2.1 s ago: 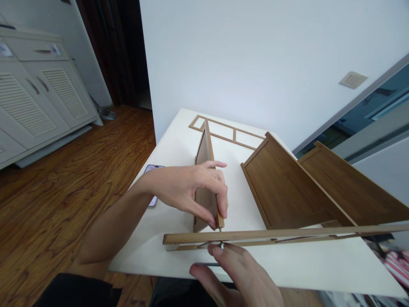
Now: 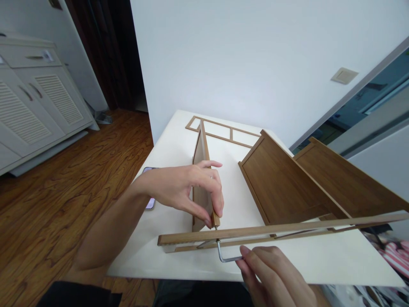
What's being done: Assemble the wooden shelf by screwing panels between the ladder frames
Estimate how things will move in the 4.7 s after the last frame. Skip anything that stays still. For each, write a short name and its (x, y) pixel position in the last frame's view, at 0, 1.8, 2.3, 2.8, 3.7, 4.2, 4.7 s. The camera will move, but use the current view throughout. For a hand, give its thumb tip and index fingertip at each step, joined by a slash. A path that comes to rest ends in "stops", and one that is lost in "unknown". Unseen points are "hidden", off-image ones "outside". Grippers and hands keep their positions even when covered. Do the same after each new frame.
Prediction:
silver hex key: (229, 259) hidden (203, 259) (191, 257) (218, 248) (226, 255) (233, 261)
left hand: (212, 226)/(217, 220) (211, 226)/(216, 219) (210, 225)/(217, 220) (211, 224)/(216, 221) (214, 225)/(221, 225) (215, 227)/(218, 229) (216, 226)/(217, 229)

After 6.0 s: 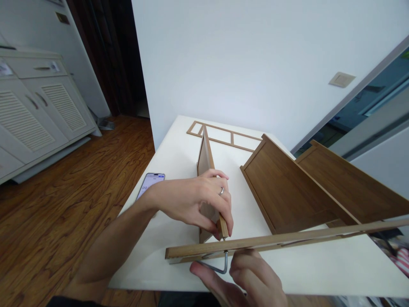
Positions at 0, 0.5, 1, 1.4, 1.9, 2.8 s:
silver hex key: (216, 269) (225, 274) (234, 278) (242, 282) (253, 295) (226, 276)

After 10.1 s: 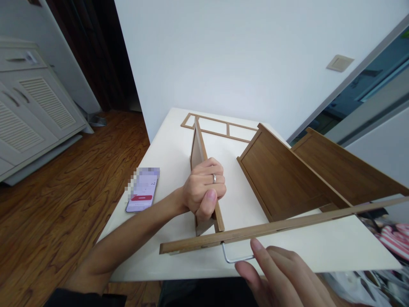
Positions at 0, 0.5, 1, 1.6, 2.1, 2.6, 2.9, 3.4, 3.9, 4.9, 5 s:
silver hex key: (237, 260) (227, 253) (215, 261) (202, 267) (235, 260) (238, 255) (238, 256) (226, 251) stops
right hand: (245, 253)/(243, 239) (220, 259)/(207, 267) (195, 266)/(208, 261) (197, 264)/(207, 266) (248, 253)/(235, 254) (263, 249)/(253, 245) (240, 250)/(246, 238) (224, 255)/(221, 269) (220, 252)/(222, 279) (220, 252)/(216, 266) (221, 256)/(215, 266)

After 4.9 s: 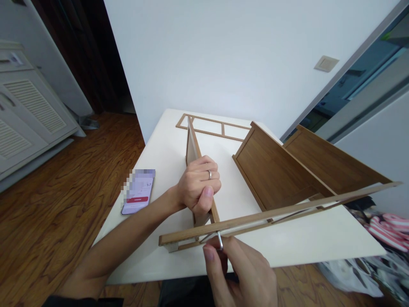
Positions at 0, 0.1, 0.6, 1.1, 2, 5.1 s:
silver hex key: (221, 244) (221, 243) (221, 243) (220, 235) (229, 243) hidden
wooden ladder side frame: (276, 217) (276, 217) (276, 217) (276, 217) (277, 217) (231, 200)
wooden shelf panel: (196, 168) (196, 167) (196, 166) (196, 166) (195, 170) (189, 172)
metal screw: (218, 232) (218, 231) (217, 231) (219, 231) (227, 229) hidden
right hand: (214, 245)/(211, 258) (216, 248)/(210, 258) (214, 248)/(206, 261) (217, 239)/(208, 266) (221, 252)/(215, 270) (319, 201)/(318, 197)

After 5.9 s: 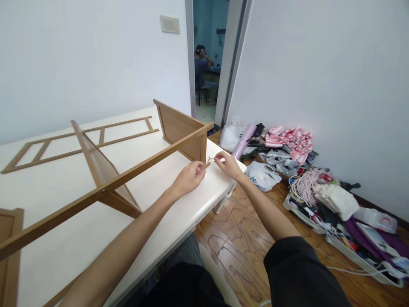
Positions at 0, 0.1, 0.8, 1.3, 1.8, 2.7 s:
silver hex key: (213, 159) (215, 166) (195, 182) (134, 244) (139, 239) (149, 220)
wooden ladder side frame: (112, 208) (110, 210) (104, 217) stops
wooden shelf panel: (104, 172) (104, 172) (104, 172) (104, 172) (104, 172) (112, 166)
left hand: (205, 171)/(205, 167) (208, 170)/(207, 164) (182, 192)/(183, 189) (129, 247)/(136, 238) (126, 244)/(126, 234) (138, 218)/(141, 218)
right hand: (211, 160)/(212, 157) (212, 165)/(213, 163) (193, 187)/(193, 184) (135, 250)/(138, 246) (136, 245)/(143, 239) (151, 222)/(150, 223)

